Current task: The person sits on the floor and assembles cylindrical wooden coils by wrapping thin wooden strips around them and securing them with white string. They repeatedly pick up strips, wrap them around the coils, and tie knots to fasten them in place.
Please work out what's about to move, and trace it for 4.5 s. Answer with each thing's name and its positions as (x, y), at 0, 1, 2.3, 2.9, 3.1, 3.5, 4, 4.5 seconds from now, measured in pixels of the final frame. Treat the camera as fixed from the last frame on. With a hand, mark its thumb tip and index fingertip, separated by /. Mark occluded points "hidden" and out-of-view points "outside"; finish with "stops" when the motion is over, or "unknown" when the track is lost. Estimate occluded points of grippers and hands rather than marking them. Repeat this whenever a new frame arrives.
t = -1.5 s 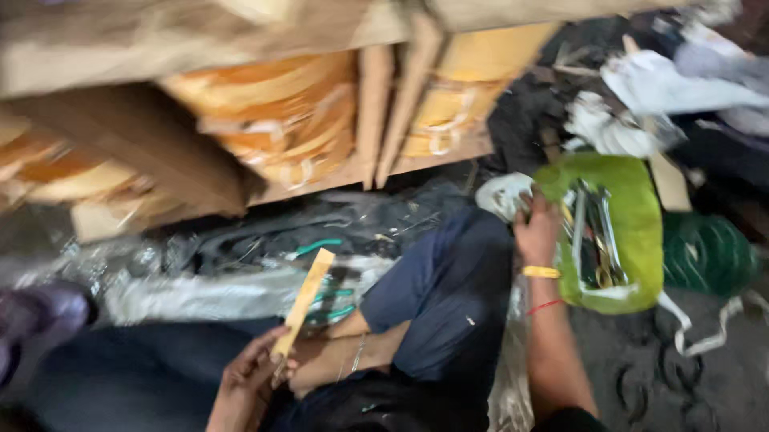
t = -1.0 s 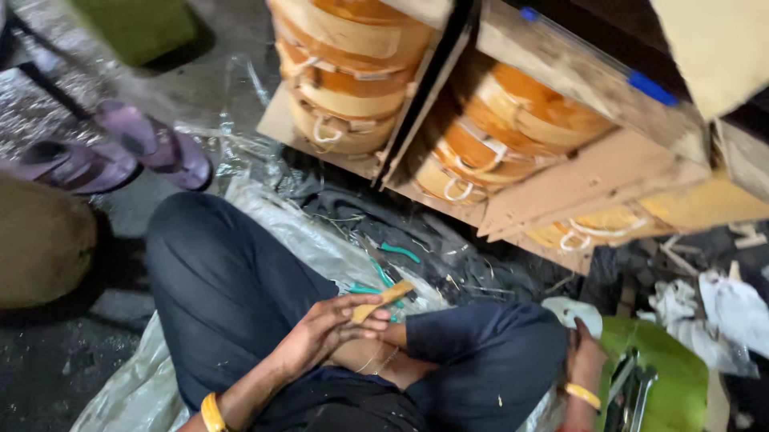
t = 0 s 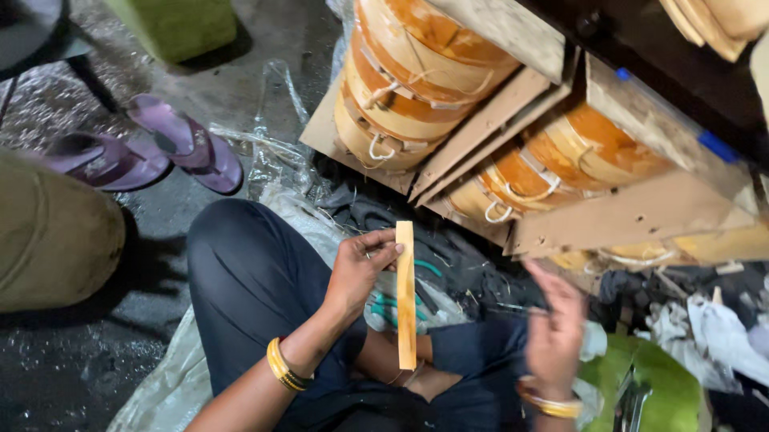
thin tan wrapping strip: (406, 295) (397, 240) (366, 196) (375, 160) (376, 153) (374, 158) (378, 161) (365, 129)
left hand: (400, 247)/(406, 237) (374, 188)/(380, 165) (369, 133)/(369, 128) (365, 156)/(373, 137) (367, 162)/(381, 144) (372, 159)/(371, 145) (363, 166)/(370, 145) (361, 150)/(355, 143)
right hand: (538, 320)/(542, 284) (406, 215)/(399, 216) (367, 158)/(362, 150) (375, 161)/(368, 156) (379, 163)/(371, 157) (376, 167)/(374, 160) (382, 167)/(382, 163) (394, 155)/(383, 153)

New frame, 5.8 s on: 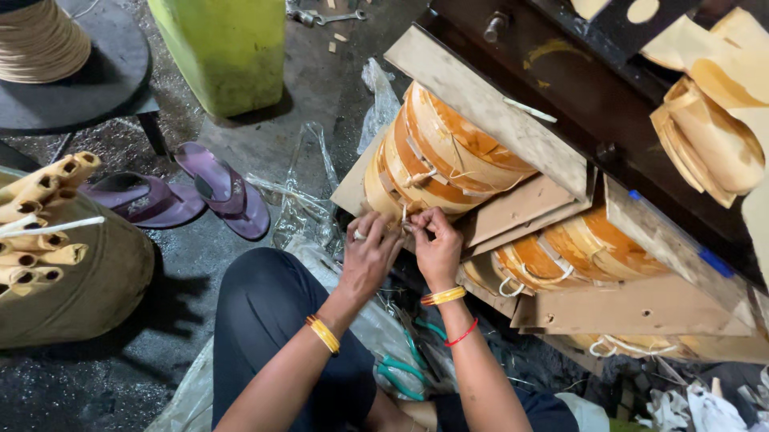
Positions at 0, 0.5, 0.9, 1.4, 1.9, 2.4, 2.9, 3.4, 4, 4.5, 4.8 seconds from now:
thin tan wrapping strip: (402, 228) (396, 265) (395, 257) (402, 203) (389, 213) (392, 217) (398, 225) (401, 232) (384, 244) (409, 211) (400, 220)
left hand: (401, 245)/(401, 232) (404, 252)/(395, 243) (399, 242)/(389, 247) (399, 221)/(398, 217) (398, 218)/(394, 215) (395, 219)/(392, 216) (391, 229)/(395, 213) (401, 239)/(396, 233) (399, 227)/(385, 238) (404, 222)/(404, 219) (398, 220)/(394, 217)
right hand: (413, 224)/(420, 225) (412, 227)/(412, 220) (417, 241)/(411, 225) (411, 225)/(421, 220) (402, 233)/(406, 213) (400, 227)/(402, 212) (406, 225)/(404, 217) (408, 226)/(405, 224) (413, 240)/(409, 225) (411, 229)/(412, 231) (411, 235)/(415, 223)

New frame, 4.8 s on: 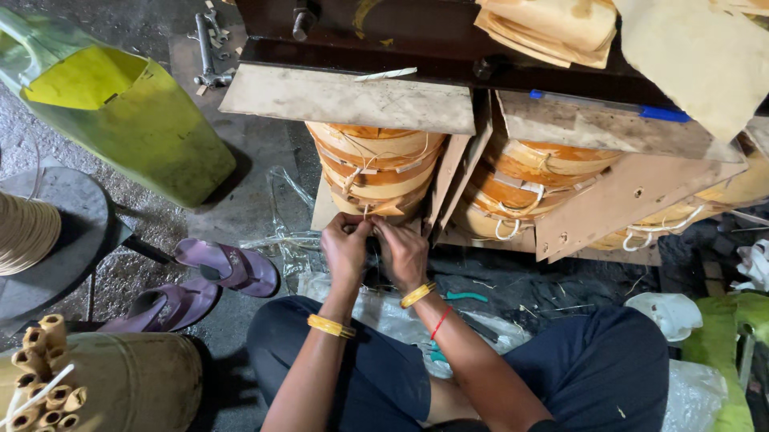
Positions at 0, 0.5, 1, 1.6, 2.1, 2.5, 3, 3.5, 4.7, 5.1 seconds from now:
thin tan wrapping strip: (365, 221) (360, 218) (364, 228) (362, 237) (359, 242) (353, 230) (372, 214) (398, 206) (366, 218) (368, 227)
left hand: (367, 221)/(362, 219) (359, 229)/(356, 214) (356, 220)/(360, 232) (348, 226)/(340, 237) (364, 230)/(352, 239) (342, 210)/(353, 222) (365, 216)/(367, 215) (387, 205)/(386, 206) (366, 219)/(363, 217) (366, 229)/(362, 219)
right hand: (380, 231)/(378, 218) (367, 225)/(368, 220) (370, 227)/(367, 226) (374, 227)/(373, 221) (383, 233)/(373, 217) (369, 230)/(375, 232) (377, 221)/(383, 215) (387, 227)/(395, 222) (372, 231)/(373, 218) (367, 224)/(367, 230)

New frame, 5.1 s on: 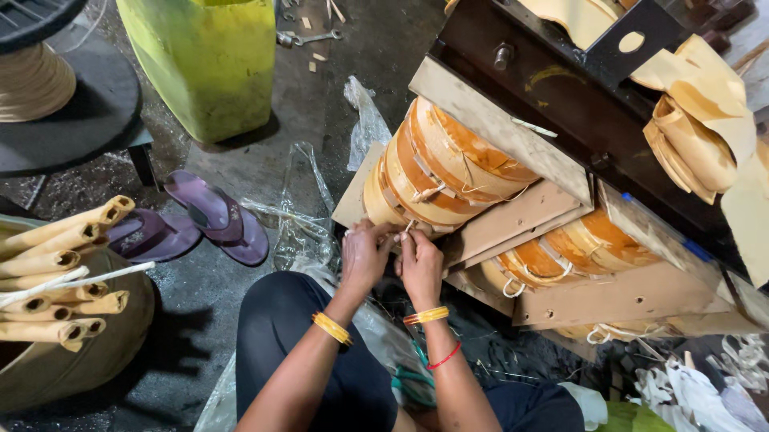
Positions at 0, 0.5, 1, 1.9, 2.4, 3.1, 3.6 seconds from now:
thin tan wrapping strip: (399, 235) (397, 227) (401, 231) (381, 227) (381, 225) (357, 222) (368, 212)
left hand: (395, 236)/(394, 226) (386, 226)/(383, 220) (392, 229)/(395, 225) (389, 230)/(382, 222) (385, 233)/(384, 236) (363, 226)/(359, 226) (361, 213)/(366, 212)
right hand: (402, 233)/(396, 238) (390, 247)/(398, 238) (398, 236)/(398, 239) (387, 253)/(387, 230) (385, 263)/(395, 233) (578, 422)/(581, 404) (580, 407)/(581, 385)

